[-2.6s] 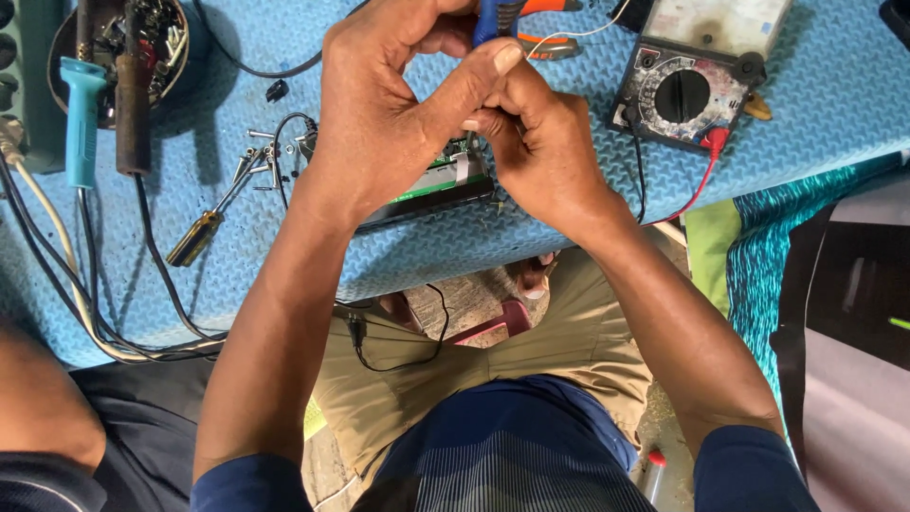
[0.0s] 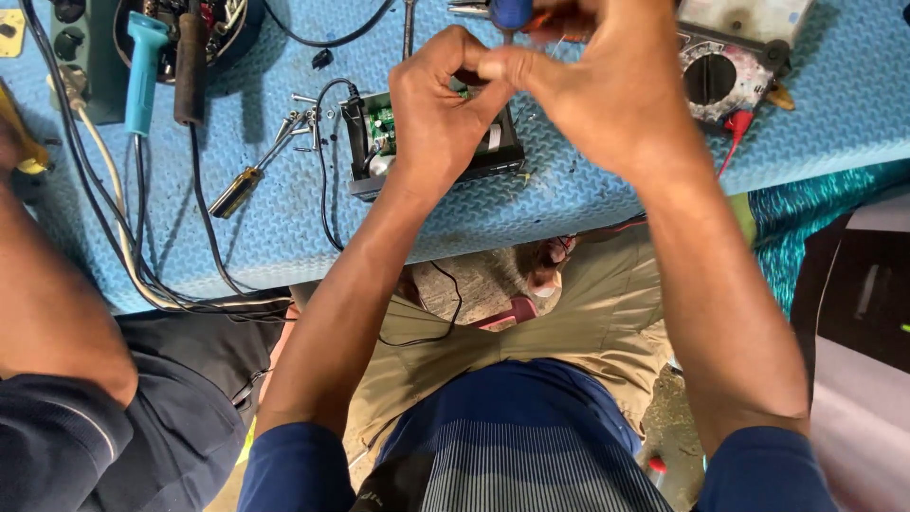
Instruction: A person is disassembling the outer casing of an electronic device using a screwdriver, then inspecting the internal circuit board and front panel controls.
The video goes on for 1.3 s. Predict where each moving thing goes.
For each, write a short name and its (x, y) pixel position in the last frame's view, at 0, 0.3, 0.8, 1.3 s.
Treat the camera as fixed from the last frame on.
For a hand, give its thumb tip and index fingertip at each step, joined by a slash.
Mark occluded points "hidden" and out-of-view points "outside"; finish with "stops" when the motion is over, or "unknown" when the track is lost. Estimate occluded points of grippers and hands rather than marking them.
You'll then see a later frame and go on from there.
left hand: (512, 63)/(486, 81) (514, 81)/(506, 82) (519, 78)/(464, 104) (514, 92)/(489, 101)
right hand: (491, 66)/(515, 25) (494, 57)/(509, 36) (484, 65)/(502, 58) (495, 68)/(512, 50)

